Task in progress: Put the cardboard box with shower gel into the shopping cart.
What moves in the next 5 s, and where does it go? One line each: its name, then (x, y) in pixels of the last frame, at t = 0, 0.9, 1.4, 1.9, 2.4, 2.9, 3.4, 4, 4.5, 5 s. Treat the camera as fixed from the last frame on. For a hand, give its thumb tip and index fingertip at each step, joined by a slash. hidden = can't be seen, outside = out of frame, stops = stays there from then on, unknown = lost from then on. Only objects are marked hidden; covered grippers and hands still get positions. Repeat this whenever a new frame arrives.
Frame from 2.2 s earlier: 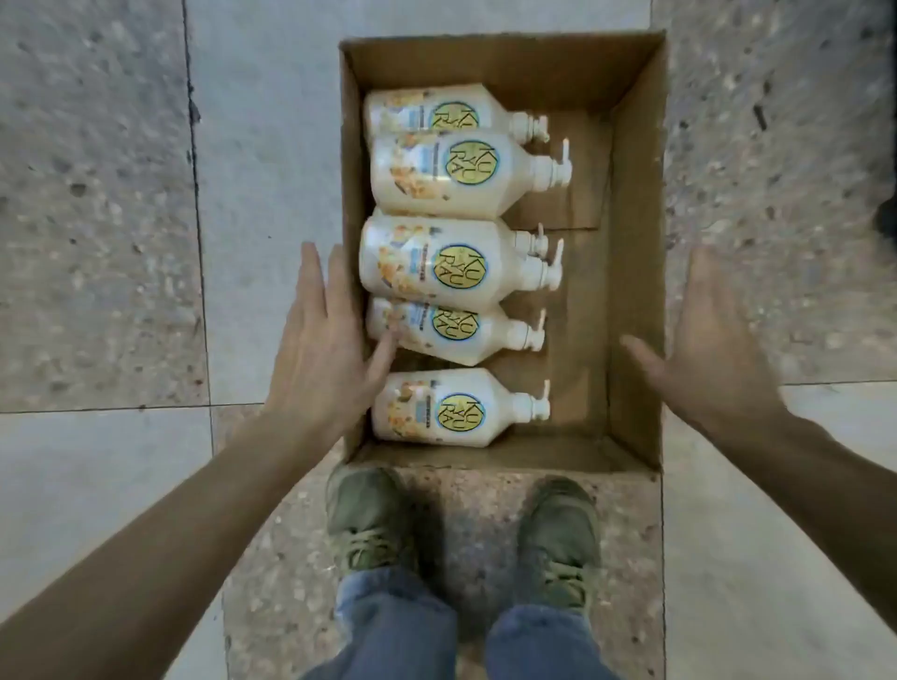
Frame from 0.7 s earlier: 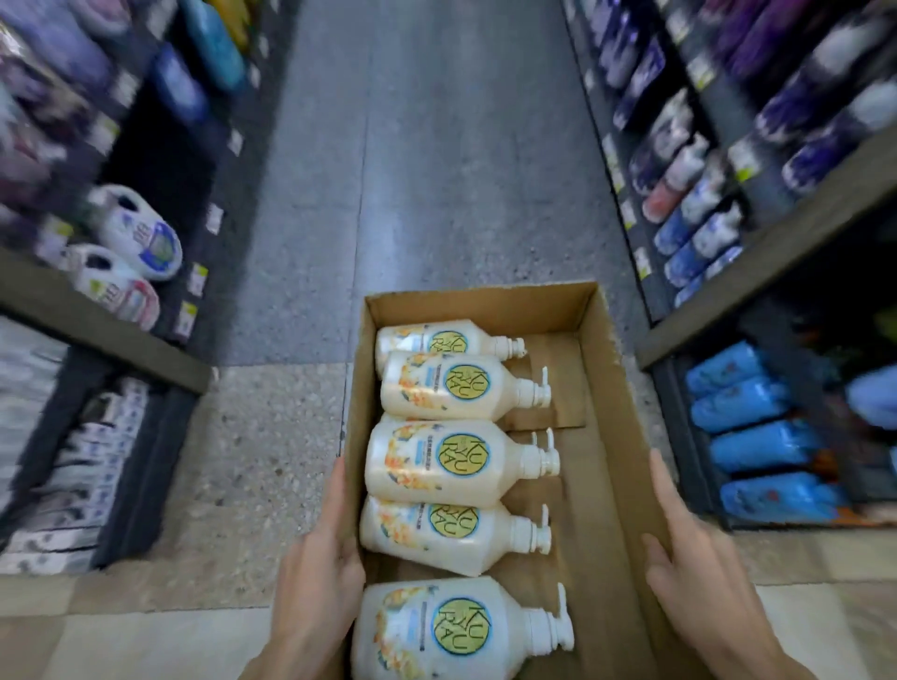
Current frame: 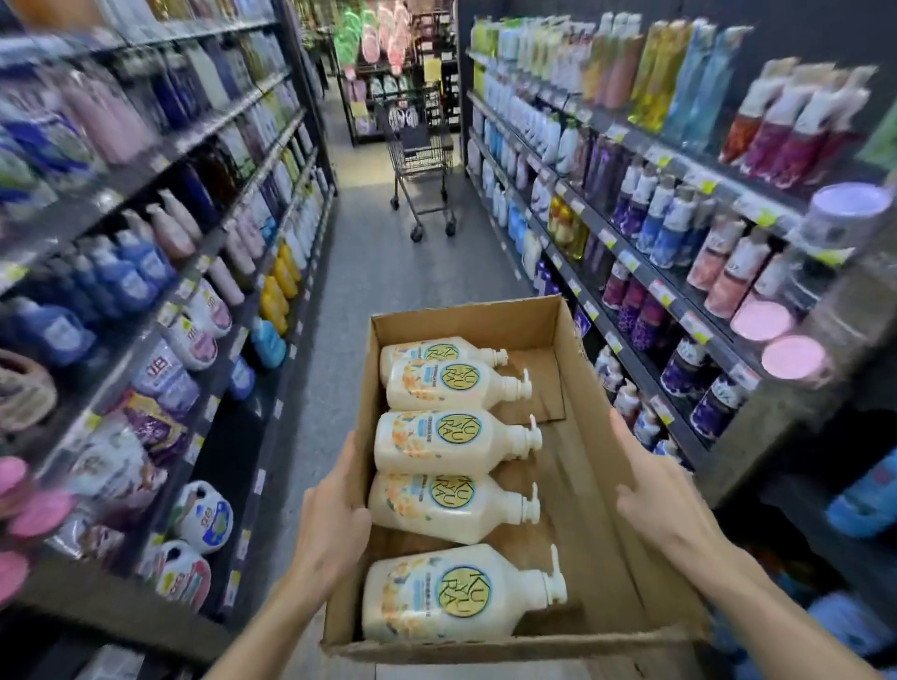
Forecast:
open cardboard box: (498, 474) (431, 190) (432, 140) (423, 116) (419, 93) (412, 83) (407, 88) (412, 112) (419, 140) (422, 163)
left hand: (364, 503)/(365, 417) (360, 192)/(359, 163) (381, 139)/(383, 117) (387, 119)/(387, 105) (388, 96)/(388, 83) (385, 83)/(386, 70) (381, 87)/(383, 77) (390, 111)/(389, 102) (399, 138)/(395, 130) (404, 158)/(400, 152)
right hand: (631, 494)/(619, 399) (495, 184)/(483, 147) (478, 134)/(467, 106) (461, 107)/(450, 87) (451, 86)/(444, 70) (439, 75)/(433, 67) (430, 81)/(426, 74) (430, 106)/(428, 98) (436, 129)/(434, 123) (438, 152)/(437, 146)

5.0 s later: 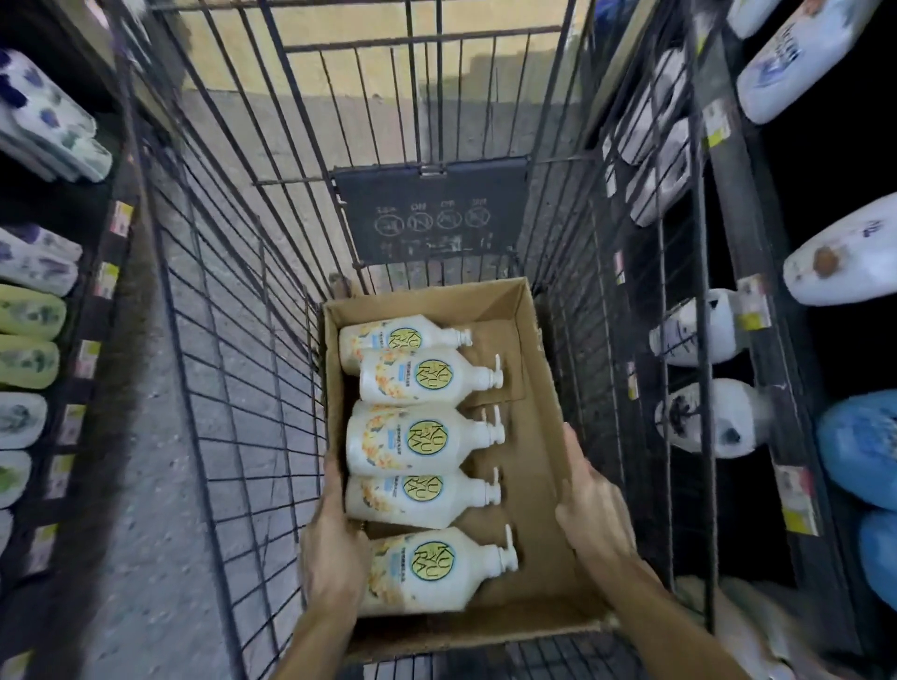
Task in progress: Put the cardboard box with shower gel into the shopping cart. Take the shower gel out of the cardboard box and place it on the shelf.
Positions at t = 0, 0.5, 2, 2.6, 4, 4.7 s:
open cardboard box: (455, 465) (447, 468) (437, 474) (437, 474) hidden hidden
cream shower gel pump bottle: (421, 377) (421, 377) (425, 388) (487, 374) hidden hidden
cream shower gel pump bottle: (413, 440) (413, 440) (421, 447) (530, 463) hidden hidden
left hand: (343, 532)/(327, 443) (354, 559)/(328, 480) (431, 421)/(440, 361) (506, 409)/(513, 315) unknown
right hand: (564, 486)/(570, 412) (563, 515)/(574, 438) (422, 417)/(447, 464) (519, 427)/(590, 452) unknown

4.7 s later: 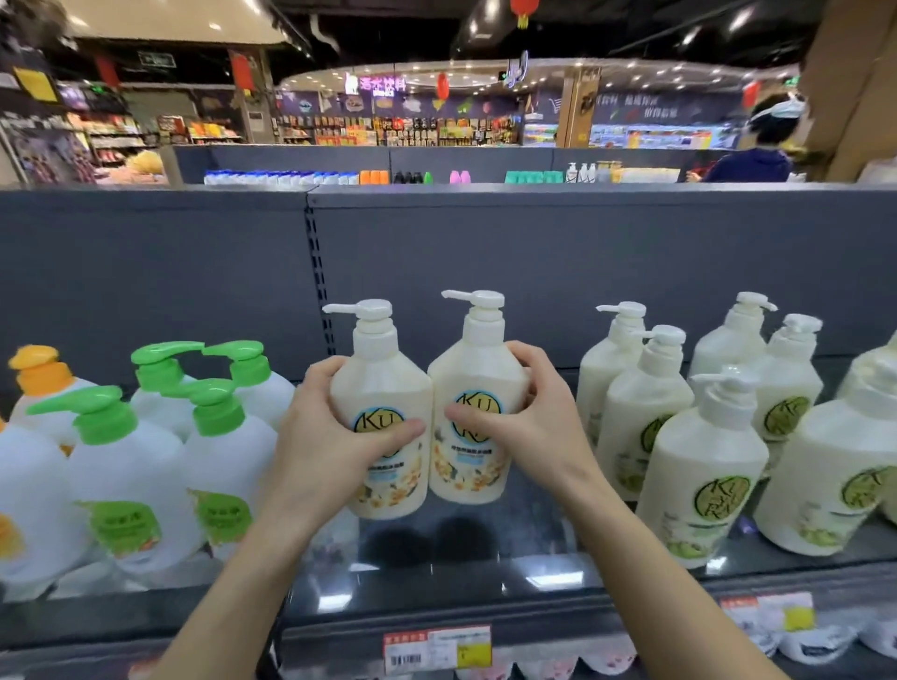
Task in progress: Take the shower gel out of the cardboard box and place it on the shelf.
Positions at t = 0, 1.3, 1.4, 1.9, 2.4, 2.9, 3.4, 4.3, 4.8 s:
cream shower gel pump bottle: (381, 428) (386, 393) (385, 395) (391, 403) (398, 399) (400, 397) (398, 386) stops
cream shower gel pump bottle: (476, 414) (476, 392) stops
left hand: (425, 433)/(369, 366) (428, 391)/(376, 336) (426, 393)/(373, 339) (426, 398)/(380, 352) (426, 402)/(395, 354) (422, 401)/(349, 344) (381, 654)/(331, 587) unknown
right hand: (450, 416)/(488, 356) (466, 412)/(530, 350) (475, 445)/(523, 381) (508, 559)/(539, 543) (501, 579)/(547, 556) (502, 572)/(534, 499) (474, 603)/(500, 520) unknown

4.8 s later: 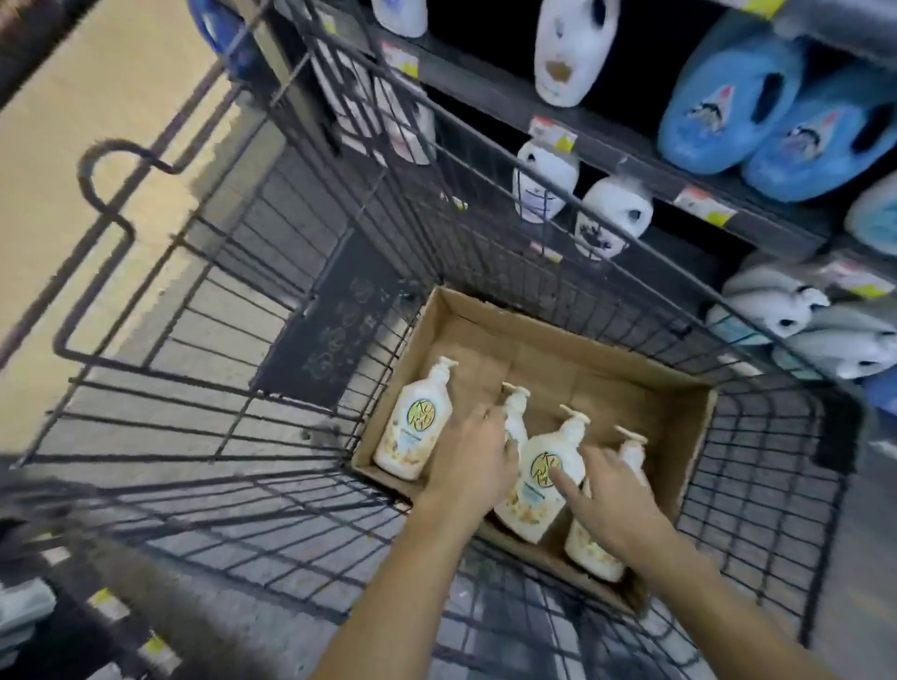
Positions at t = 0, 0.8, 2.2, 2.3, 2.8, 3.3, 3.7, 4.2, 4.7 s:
left hand: (513, 438)/(500, 419) (502, 463)/(470, 420) unknown
right hand: (552, 466)/(578, 454) (518, 459)/(557, 458) unknown

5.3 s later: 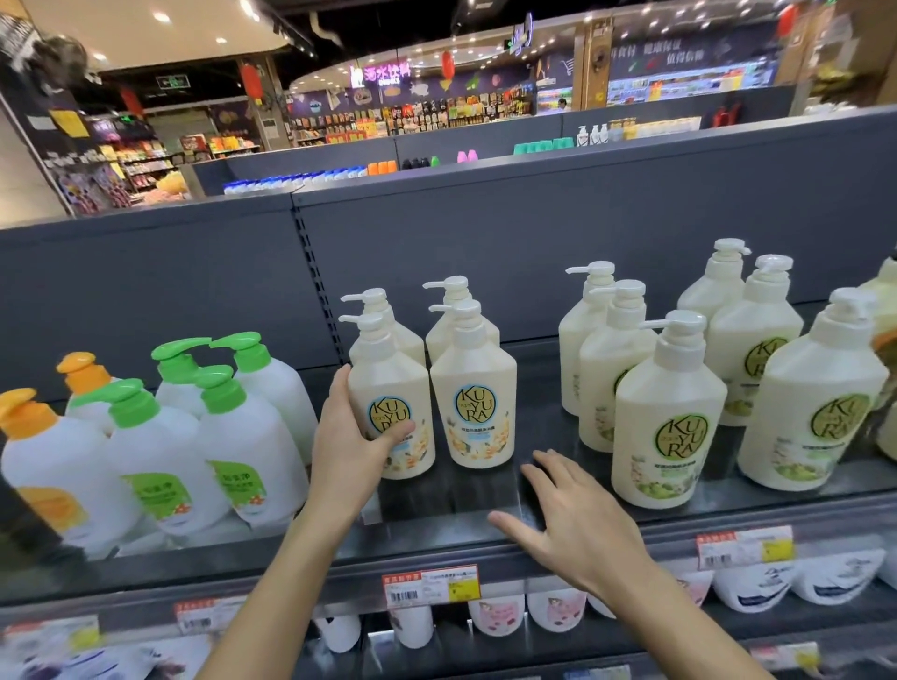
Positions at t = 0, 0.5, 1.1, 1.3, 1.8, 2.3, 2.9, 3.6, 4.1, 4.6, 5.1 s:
cream shower gel pump bottle: (390, 411) (392, 404) (393, 376) stops
left hand: (412, 430)/(367, 369) (413, 425)/(334, 361) outside outside outside outside outside outside outside unknown
right hand: (493, 509)/(520, 455) (494, 507)/(526, 467) outside outside outside outside outside outside outside unknown

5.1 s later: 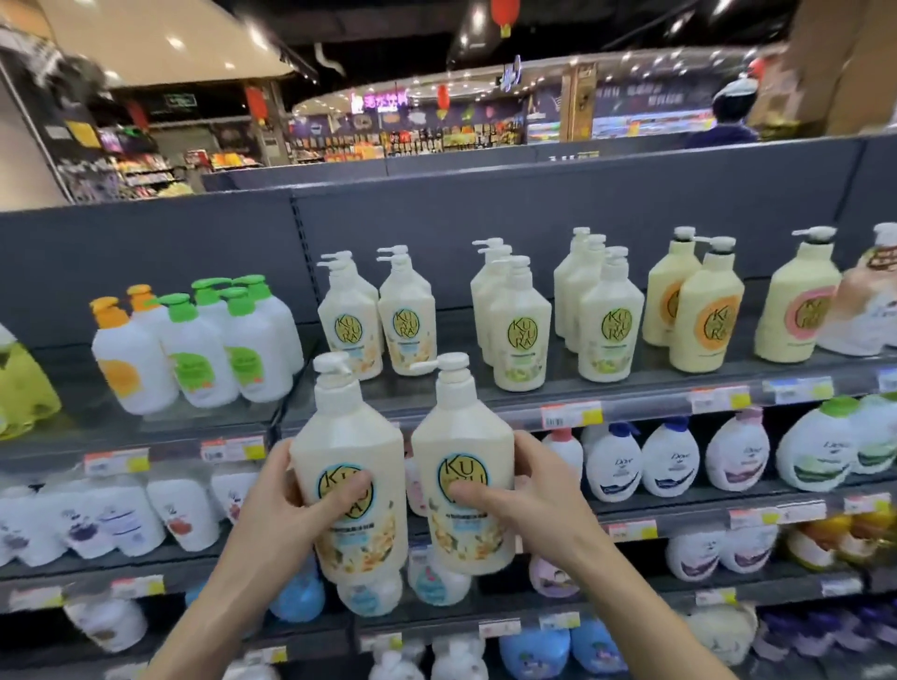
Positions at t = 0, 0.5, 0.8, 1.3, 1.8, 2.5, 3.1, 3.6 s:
cream shower gel pump bottle: (349, 487) (300, 340) (312, 332) (325, 336) (338, 345) stops
cream shower gel pump bottle: (465, 480) (389, 334) (406, 340) stops
left hand: (372, 484)/(343, 440) (313, 334)/(297, 319) (320, 329)/(310, 313) (342, 331)/(321, 317) (350, 345)/(333, 328) (347, 347)/(334, 331) (348, 345)/(330, 325) (351, 352)/(327, 348)
right hand: (455, 494)/(476, 451) (380, 345)/(398, 320) (399, 349)/(414, 325) (402, 359)/(428, 336) (423, 385)/(454, 387) stops

